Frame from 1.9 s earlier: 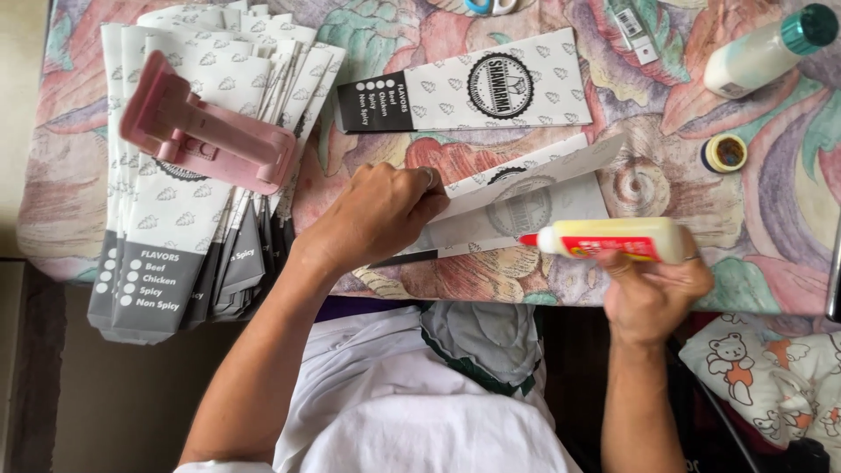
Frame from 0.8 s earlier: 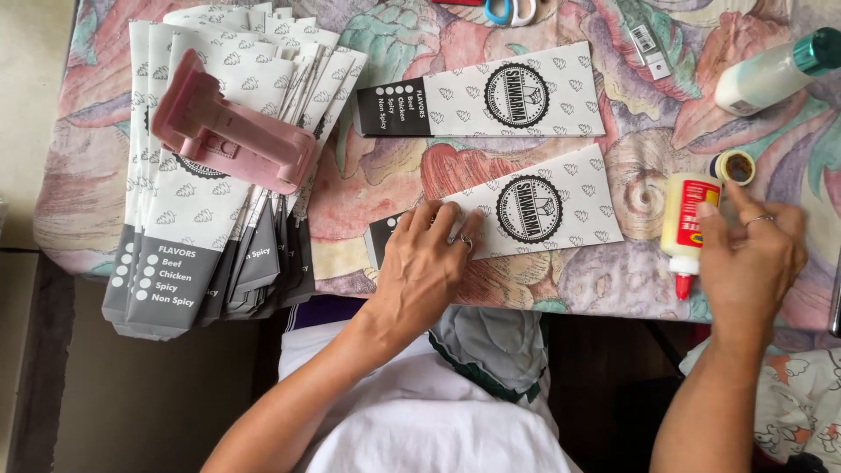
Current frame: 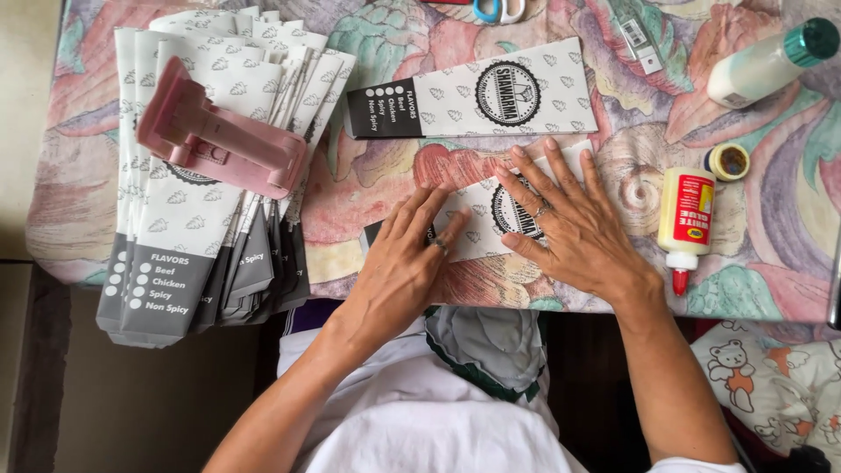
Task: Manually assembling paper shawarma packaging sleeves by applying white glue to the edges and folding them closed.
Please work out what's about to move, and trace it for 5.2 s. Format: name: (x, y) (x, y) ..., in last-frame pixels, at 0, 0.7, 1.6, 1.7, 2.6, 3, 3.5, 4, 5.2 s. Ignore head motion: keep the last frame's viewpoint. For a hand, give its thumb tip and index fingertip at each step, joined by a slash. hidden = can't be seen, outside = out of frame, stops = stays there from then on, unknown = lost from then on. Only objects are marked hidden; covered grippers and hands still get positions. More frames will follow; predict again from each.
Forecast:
printed shawarma paper sleeve: (489, 215) (486, 215) (499, 214) (496, 216) (492, 217) (493, 213) (430, 318) (222, 199) (182, 203)
printed shawarma paper sleeve: (474, 97) (474, 97) (474, 97) (474, 97) (474, 97) (474, 97) (474, 97) (474, 97) (498, 208)
left hand: (453, 247)/(462, 213) (422, 265)/(424, 260) (478, 257)/(451, 183) (475, 256)/(452, 183) (435, 291)/(384, 210) (489, 300)/(473, 223) (343, 368)/(375, 337) (140, 245)/(150, 224) (415, 252)/(428, 235)
right hand: (501, 239)/(496, 170) (504, 240)/(500, 169) (500, 321)/(517, 223) (538, 298)/(582, 210) (537, 222)/(573, 141) (543, 232)/(581, 136) (309, 170)/(305, 110) unknown

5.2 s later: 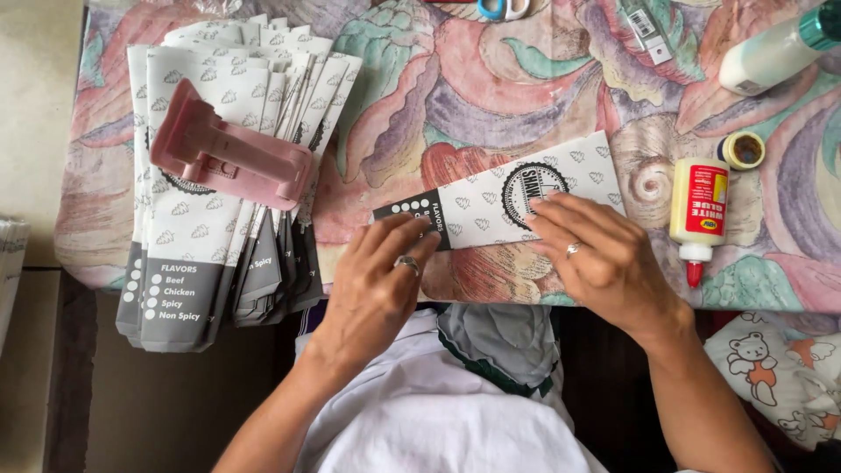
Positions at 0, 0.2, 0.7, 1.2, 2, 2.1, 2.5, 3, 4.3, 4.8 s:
left hand: (421, 249)/(433, 231) (425, 254)/(440, 243) (425, 256)/(438, 240) (427, 253)/(440, 239) (422, 244)/(442, 216) (429, 240)/(444, 215) (440, 240)/(446, 225) (460, 230)/(451, 216) (427, 245)/(444, 233) (424, 243)/(444, 234)
right hand: (542, 234)/(531, 220) (577, 231)/(568, 226) (594, 227)/(582, 224) (593, 226)/(586, 224) (587, 233)/(583, 228) (589, 232)/(584, 229) (486, 210)/(481, 195) (536, 234)/(552, 151) (538, 246)/(553, 152) (522, 271)/(522, 169)

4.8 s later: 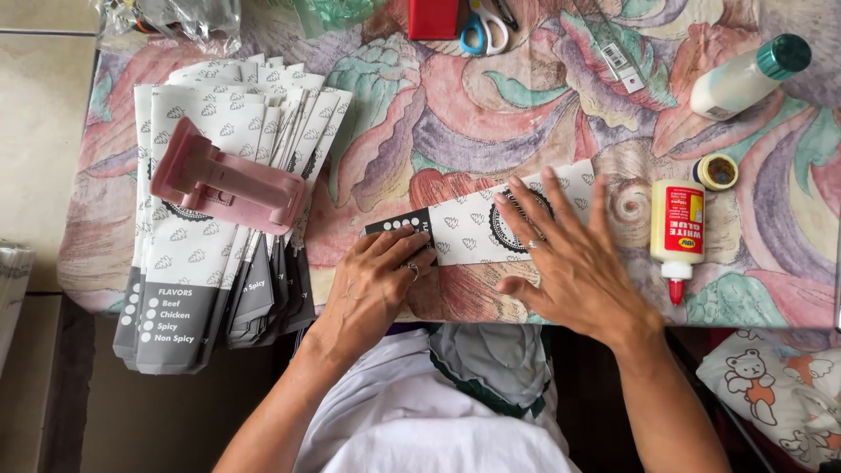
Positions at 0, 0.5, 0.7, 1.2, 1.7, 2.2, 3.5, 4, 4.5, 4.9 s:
white glue bottle with red nozzle: (678, 230) (678, 230) (678, 230) (727, 235) (665, 250) (655, 250) (701, 238) (645, 243) (683, 231) (680, 228)
left hand: (414, 266)/(433, 257) (414, 268)/(430, 257) (415, 274)/(430, 259) (417, 248)/(412, 253) (409, 233)/(407, 234) (401, 227)/(402, 231) (409, 245)/(411, 240) (413, 252)/(411, 247) (424, 274)/(426, 265) (416, 274)/(418, 267)
right hand: (504, 291)/(503, 194) (510, 316)/(523, 221) (631, 251)/(660, 204) (710, 244)/(747, 217) (649, 254)/(688, 238) (640, 254)/(681, 247) (684, 245)/(727, 234) (634, 248)/(666, 236) (693, 219)/(730, 179) (570, 260)/(567, 258)

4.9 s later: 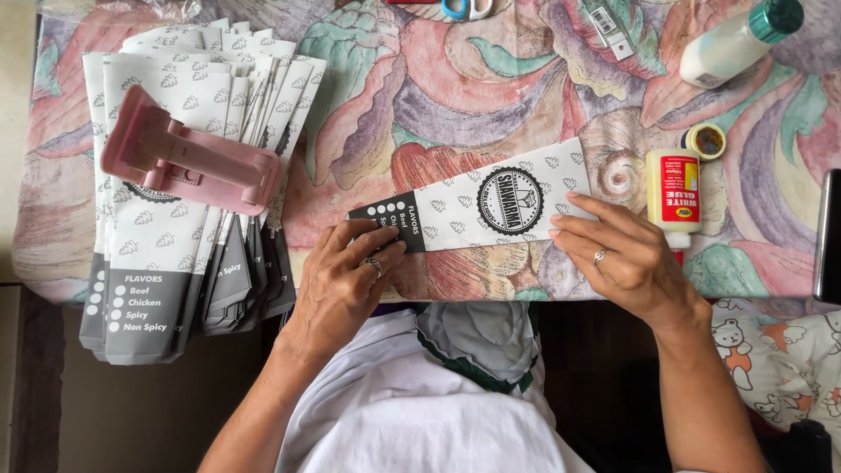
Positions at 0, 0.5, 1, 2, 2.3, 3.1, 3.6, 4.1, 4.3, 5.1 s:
printed shawarma paper sleeve: (477, 206) (474, 206) (474, 208) (469, 209) (472, 209) (472, 210) (472, 212) (430, 294) (293, 330) (172, 189)
pink plastic phone stand: (189, 156) (189, 156) (189, 156) (189, 156) (189, 156) (189, 156) (189, 156) (189, 156) (189, 156) (531, 60)
left hand: (401, 253)/(402, 246) (386, 256)/(400, 247) (393, 263)/(411, 252) (430, 282)/(433, 249) (452, 247)/(437, 230) (457, 293)/(401, 198) (465, 316)/(432, 220) (359, 341)/(388, 309) (215, 393)/(243, 333) (117, 222)/(90, 196)
right hand: (559, 235)/(556, 233) (566, 230)/(559, 232) (561, 230)/(558, 234) (500, 237)/(506, 154) (506, 243)/(516, 154) (506, 247)/(519, 156) (569, 200)/(555, 144) (451, 142)/(430, 104) (284, 177)/(267, 124) (538, 74)/(561, 73)

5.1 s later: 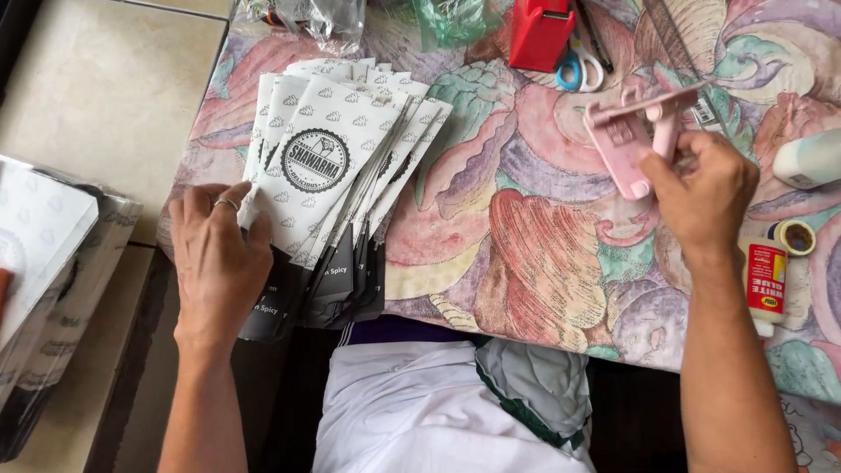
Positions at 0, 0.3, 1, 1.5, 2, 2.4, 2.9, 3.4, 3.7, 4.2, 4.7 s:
printed shawarma paper sleeve: (305, 191) (306, 194) (333, 186) (342, 199) (354, 192) (331, 197) (214, 107) (236, 145) (243, 145) (447, 200) (562, 207)
pink plastic phone stand: (641, 134) (644, 149) (644, 149) (644, 149) (644, 149) (644, 149) (644, 149) (713, 124) (753, 121) (763, 134) (763, 134)
stack of shawarma paper sleeves: (328, 197) (328, 197) (339, 193) (341, 207) (359, 207) (344, 214) (202, 135) (234, 160) (226, 160) (279, 184) (290, 178)
left hand: (259, 211)/(241, 184) (283, 198)/(237, 244) (338, 184)/(271, 192) (341, 202)/(285, 214) (368, 203)/(325, 184) (356, 215)/(323, 180) (224, 166)/(201, 106) (250, 154)/(197, 119) (262, 176)/(240, 124) (473, 237)/(448, 184) (422, 242)/(439, 196)
right hand: (642, 147)/(665, 150) (613, 162)/(710, 108) (370, 235)/(415, 186) (347, 235)/(370, 199) (362, 228)/(390, 180) (373, 234)/(394, 177) (667, 172)/(726, 129) (706, 161)/(746, 141) (710, 165)/(762, 144) (572, 231)/(584, 205) (547, 296)/(543, 261)

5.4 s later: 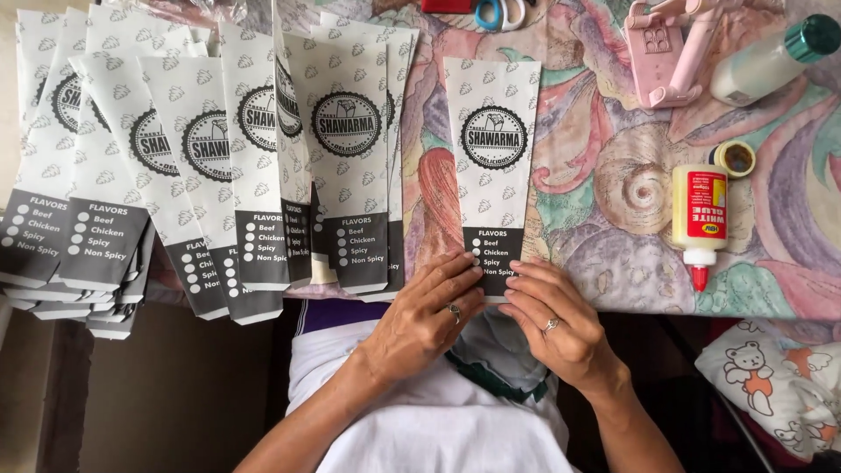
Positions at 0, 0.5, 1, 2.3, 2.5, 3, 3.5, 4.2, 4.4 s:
printed shawarma paper sleeve: (493, 173) (494, 170) (504, 172) (553, 175) stops
stack of shawarma paper sleeves: (197, 171) (197, 171) (197, 171) (166, 163) (173, 166) (179, 169) (198, 162) (196, 168) (204, 163)
left hand: (489, 300)/(488, 291) (487, 285)/(480, 285) (473, 282)/(482, 277) (313, 192)/(196, 117) (266, 162)/(144, 113) (181, 154)/(80, 127) (184, 139)/(92, 102) (191, 149)/(77, 93) (191, 147)/(87, 101)
right hand: (494, 300)/(501, 291) (501, 287)/(511, 288) (522, 282)/(509, 281) (640, 107)/(665, 56) (643, 110)/(666, 58) (644, 113)/(664, 58) (449, 214)/(452, 153) (496, 163)/(512, 119) (667, 94)/(710, 63)

